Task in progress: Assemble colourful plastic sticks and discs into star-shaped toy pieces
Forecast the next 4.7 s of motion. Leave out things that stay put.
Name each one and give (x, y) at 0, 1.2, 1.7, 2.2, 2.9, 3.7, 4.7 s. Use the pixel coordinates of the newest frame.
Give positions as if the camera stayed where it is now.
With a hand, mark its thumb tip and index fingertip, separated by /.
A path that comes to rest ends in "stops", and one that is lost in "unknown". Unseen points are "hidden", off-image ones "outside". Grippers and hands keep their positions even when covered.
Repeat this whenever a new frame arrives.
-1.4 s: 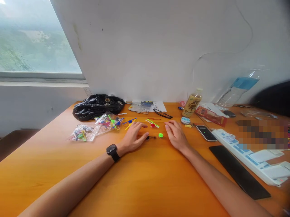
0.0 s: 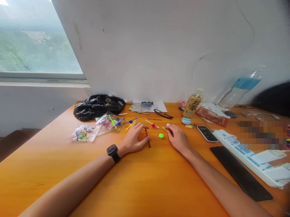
black stick-and-disc toy piece: (148, 138) (141, 128) (138, 126) stops
green plastic disc: (161, 136) (161, 136) (161, 136) (152, 142) stops
green plastic stick: (165, 128) (164, 129) (162, 131) (151, 136) (151, 137) (153, 138) (155, 139)
left hand: (149, 136)/(149, 130) (141, 130)/(144, 129) (149, 139)/(150, 136) (154, 148)/(154, 133) (151, 142)/(152, 138) (151, 141)/(150, 143) (152, 141)/(151, 143)
right hand: (169, 130)/(165, 129) (168, 132)/(163, 129) (165, 130)/(162, 132) (155, 138)/(154, 138) (152, 139)/(153, 138) (154, 135)/(157, 137) (160, 129)/(159, 132)

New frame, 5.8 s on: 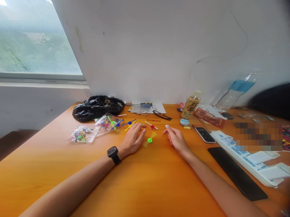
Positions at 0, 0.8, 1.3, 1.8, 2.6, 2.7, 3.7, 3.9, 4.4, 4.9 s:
green plastic disc: (150, 140) (150, 140) (150, 140) (150, 140) (150, 140) (150, 140) (143, 141) (145, 139) (140, 131) (140, 130)
green plastic stick: (150, 140) (150, 140) (150, 140) (150, 140) (150, 140) (150, 140) (143, 141) (148, 139) (141, 131) (142, 128)
white plastic disc: (167, 126) (167, 126) (167, 126) (167, 126) (167, 126) (167, 126) (167, 126) (167, 126) (167, 126) (162, 130)
white plastic stick: (151, 125) (151, 125) (156, 128) (159, 129) (160, 141) (160, 141) (150, 140) (151, 140) (166, 124) (162, 130)
left hand: (145, 130)/(147, 129) (144, 126)/(137, 134) (144, 127)/(137, 134) (145, 127)/(139, 136) (145, 127)/(140, 137) (145, 127)/(140, 137) (138, 123)/(136, 132) (144, 135)/(142, 136) (139, 134)/(144, 133) (146, 139)/(149, 137)
right hand: (166, 126)/(164, 134) (161, 134)/(157, 130) (161, 133)/(160, 130) (163, 132)/(160, 130) (164, 137)/(161, 137) (165, 137)/(164, 137) (155, 141)/(153, 142) (156, 140)/(154, 142) (169, 127)/(169, 127) (166, 130)/(163, 131)

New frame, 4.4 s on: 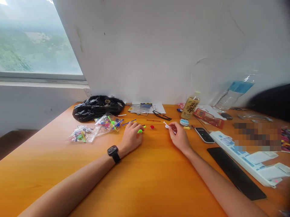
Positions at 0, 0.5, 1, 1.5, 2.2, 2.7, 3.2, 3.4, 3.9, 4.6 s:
white plastic disc: (167, 127) (161, 131) (148, 146) (146, 143) (148, 141) (148, 141) hidden hidden hidden (148, 142)
white plastic stick: (166, 125) (161, 130) (151, 138) (150, 141) (149, 138) (146, 140) (145, 141) (145, 141) (144, 141) (148, 142)
left hand: (139, 134)/(144, 133) (146, 139)/(149, 138) (154, 152)/(153, 138) (153, 147)/(150, 141) (151, 145)/(151, 139) (150, 144)/(149, 142) (150, 143)/(147, 144) (150, 143)/(146, 144) (150, 143)/(146, 144) (144, 128)/(145, 131)
right hand: (169, 128)/(168, 127) (166, 131)/(163, 131) (154, 140)/(153, 140) (151, 144)/(147, 142) (154, 141)/(151, 141) (153, 142)/(150, 144) (154, 143)/(151, 145) (154, 143)/(150, 146) (153, 143)/(150, 145) (163, 128)/(160, 139)

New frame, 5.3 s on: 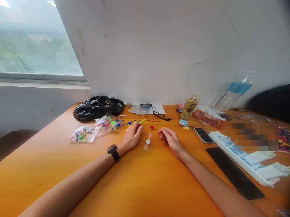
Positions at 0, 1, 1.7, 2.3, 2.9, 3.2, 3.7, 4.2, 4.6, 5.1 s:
white plastic disc: (148, 142) (148, 142) (148, 142) (141, 134) (135, 127) stops
white plastic stick: (148, 142) (148, 142) (148, 142) (141, 134) (135, 127) stops
red plastic disc: (152, 127) (152, 128) (152, 128) (154, 135) (151, 135) (149, 135) (147, 136) (149, 141) stops
red plastic stick: (153, 121) (153, 121) (153, 121) (153, 121) (153, 121) (153, 121) (152, 127) (149, 129) (150, 134) (149, 138)
left hand: (142, 126)/(143, 128) (153, 146)/(154, 133) (154, 149)/(154, 138) (141, 132)/(145, 129) (152, 145)/(155, 140) (147, 141)/(149, 142) (147, 139)/(149, 137) (149, 138)/(150, 131) (147, 134)/(148, 139) (145, 141)/(148, 140)
right hand: (162, 128)/(159, 134) (156, 135)/(151, 128) (156, 135)/(151, 129) (157, 133)/(155, 133) (160, 131)/(156, 128) (158, 130)/(155, 125) (159, 129)/(155, 128) (155, 130)/(155, 135) (152, 134)/(153, 139) (150, 138)/(151, 139)

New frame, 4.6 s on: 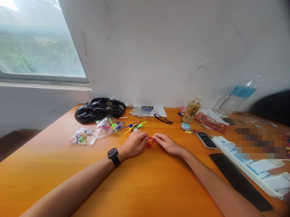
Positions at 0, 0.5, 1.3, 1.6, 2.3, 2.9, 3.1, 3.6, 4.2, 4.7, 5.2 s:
red plastic disc: (149, 145) (149, 145) (149, 145) (149, 143) (149, 145) (154, 152) (154, 152) (157, 153) (152, 142) (151, 140) (150, 143)
red plastic stick: (151, 138) (150, 142) (150, 144) (151, 141) (151, 145) (154, 152) (154, 152) (159, 154) (153, 143) stops
left hand: (148, 138)/(149, 143) (146, 144)/(149, 143) (150, 146)/(146, 149) (150, 142)/(150, 141) (150, 146)/(152, 145) (144, 135)/(146, 130) (148, 141)/(150, 135) (156, 153)/(157, 154) (150, 144)/(151, 144) (152, 142)/(152, 140) (152, 144)/(151, 146)
right hand: (153, 137)/(154, 143) (151, 142)/(152, 143) (150, 143)/(152, 144) (155, 134)/(154, 134) (158, 131)/(154, 134) (162, 126)/(158, 137) (163, 125)/(160, 133) (162, 127)/(159, 135) (156, 143)/(156, 143) (155, 140)/(157, 147) (153, 137)/(154, 139)

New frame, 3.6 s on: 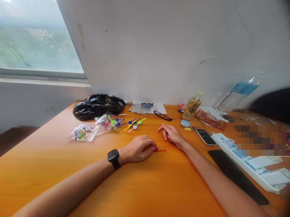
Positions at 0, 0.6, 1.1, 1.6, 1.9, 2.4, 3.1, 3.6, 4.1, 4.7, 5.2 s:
black stick-and-disc toy piece: (133, 124) (133, 124) (133, 124) (133, 124) (133, 124) (133, 124) (133, 124) (133, 124) hidden hidden (147, 137)
green plastic disc: (140, 122) (140, 122) (140, 122) (140, 122) (140, 122) (140, 122) (140, 122) (140, 122) (140, 123) (151, 131) (154, 142)
green plastic stick: (140, 122) (140, 122) (140, 122) (140, 122) (140, 122) (140, 122) (140, 122) (140, 122) (141, 122) (153, 129) (151, 142)
white plastic disc: (135, 127) (135, 127) (135, 127) (135, 127) (135, 127) (135, 127) (135, 127) (135, 127) hidden hidden (144, 142)
white plastic stick: (135, 127) (135, 127) (135, 127) (135, 127) (135, 127) (135, 127) (135, 127) (135, 127) hidden hidden (145, 141)
red plastic disc: (156, 149) (151, 139) (151, 137) (150, 140) (149, 141) (148, 141) (148, 143) (144, 134) (141, 127) (150, 136) (155, 147)
red plastic stick: (159, 150) (152, 140) (150, 138) (152, 138) (152, 139) (150, 142) (148, 142) (145, 133) (142, 126) (150, 137) (155, 150)
blue stick-and-disc toy piece: (130, 122) (130, 122) (130, 122) (130, 122) (130, 122) (130, 122) (130, 122) (130, 122) hidden hidden (148, 139)
left hand: (155, 149)/(156, 151) (150, 140)/(150, 141) (151, 139)/(151, 137) (151, 141)/(150, 142) (151, 142)/(148, 142) (149, 143)/(150, 137) (147, 135)/(147, 129) (155, 152)/(157, 143) (141, 129)/(139, 120) (146, 137)/(152, 136) (153, 149)/(154, 133)
right hand: (162, 124)/(158, 131) (155, 140)/(156, 140) (155, 137)/(156, 143) (153, 134)/(153, 136) (154, 133)/(154, 136) (158, 128)/(155, 130) (161, 124)/(157, 133) (160, 124)/(156, 132) (160, 125)/(156, 133) (156, 130)/(155, 125) (153, 135)/(149, 129)

